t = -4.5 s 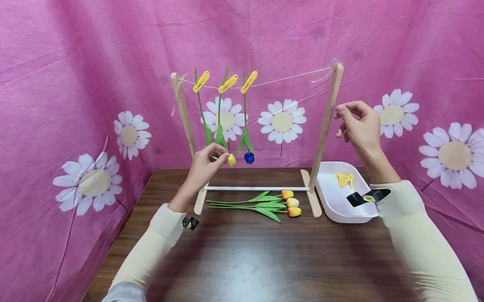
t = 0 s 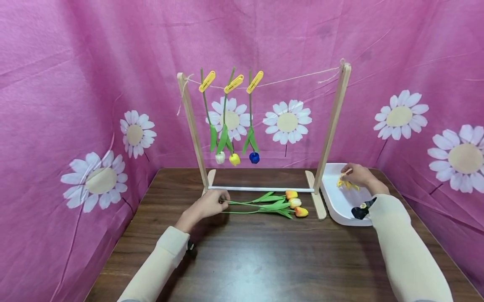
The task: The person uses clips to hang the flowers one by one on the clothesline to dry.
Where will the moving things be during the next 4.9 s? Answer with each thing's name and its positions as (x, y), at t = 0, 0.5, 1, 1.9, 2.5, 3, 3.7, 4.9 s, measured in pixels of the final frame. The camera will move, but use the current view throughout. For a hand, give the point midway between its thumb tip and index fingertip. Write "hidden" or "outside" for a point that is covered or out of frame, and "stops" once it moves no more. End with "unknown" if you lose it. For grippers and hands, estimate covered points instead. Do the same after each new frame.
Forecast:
red-orange tulip: (268, 207) (268, 200) (265, 197) (266, 192) (263, 181) (264, 168) (270, 143) (272, 124)
yellow clothespin: (345, 174) (345, 166) (346, 157) (343, 144) (342, 132) (330, 128) (305, 127) (290, 109)
left hand: (233, 204) (239, 188) (250, 182) (263, 179) (268, 167) (272, 153) (279, 131) (281, 108)
right hand: (350, 177) (350, 167) (351, 156) (346, 139) (348, 126) (338, 123) (312, 123) (299, 98)

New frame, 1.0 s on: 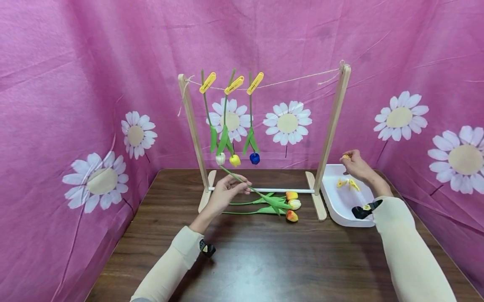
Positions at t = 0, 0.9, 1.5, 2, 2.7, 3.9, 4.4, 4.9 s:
red-orange tulip: (265, 198) (266, 193) (263, 182) (264, 169) (270, 144) (272, 125) (273, 123) hidden
yellow clothespin: (346, 158) (343, 145) (342, 133) (330, 129) (305, 128) (290, 110) (285, 89) hidden
left hand: (250, 182) (264, 180) (268, 168) (272, 154) (279, 132) (281, 109) (282, 106) unknown
right hand: (351, 157) (346, 140) (348, 127) (338, 124) (312, 124) (299, 99) (295, 75) unknown

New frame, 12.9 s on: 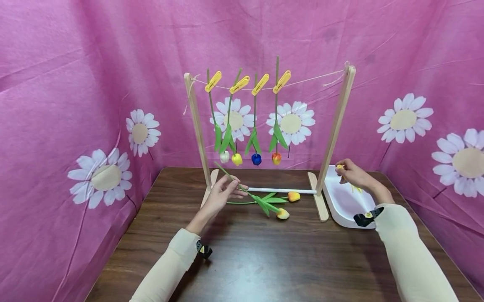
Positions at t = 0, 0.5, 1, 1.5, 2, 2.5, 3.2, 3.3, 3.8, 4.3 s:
pale yellow-peach tulip: (256, 199) (254, 193) (253, 189) (253, 185) (262, 177) (277, 161) (290, 139) (291, 136) (293, 126) (292, 123)
yellow clothespin: (340, 168) (336, 161) (338, 151) (345, 143) (336, 139) (322, 136) (316, 127) (315, 124) (315, 108) (313, 82)
left hand: (244, 183) (251, 183) (254, 181) (259, 174) (268, 164) (285, 149) (300, 125) (302, 122) (304, 112) (301, 108)
right hand: (344, 168) (340, 159) (342, 150) (351, 139) (344, 133) (330, 132) (326, 121) (325, 119) (326, 98) (327, 70)

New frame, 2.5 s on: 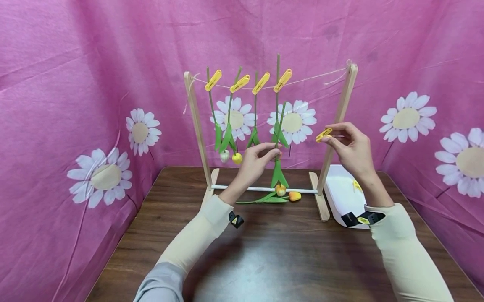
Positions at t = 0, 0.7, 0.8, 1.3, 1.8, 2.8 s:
pale yellow-peach tulip: (278, 160) (291, 138) (292, 135) (294, 125) stops
yellow clothespin: (324, 135) (317, 127) (317, 124) (316, 107) (314, 81) (304, 79)
left hand: (286, 148) (301, 125) (303, 121) (305, 111) (302, 107) (302, 107)
right hand: (332, 131) (328, 120) (327, 118) (328, 97) (329, 68) (315, 65)

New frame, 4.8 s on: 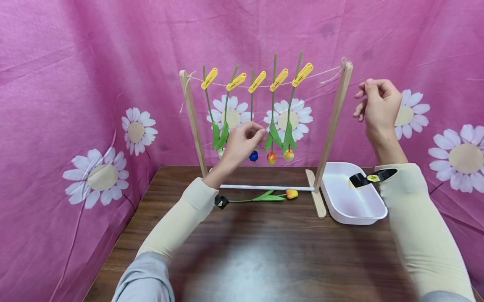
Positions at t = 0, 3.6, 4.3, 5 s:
orange-yellow tulip: (256, 199) (253, 200) (250, 190) (252, 184)
yellow clothespin: (353, 185) (341, 174) (343, 163) (339, 152)
left hand: (270, 130) (225, 204) (228, 181) (244, 170)
right hand: (373, 79) (351, 179) (348, 166) (341, 153)

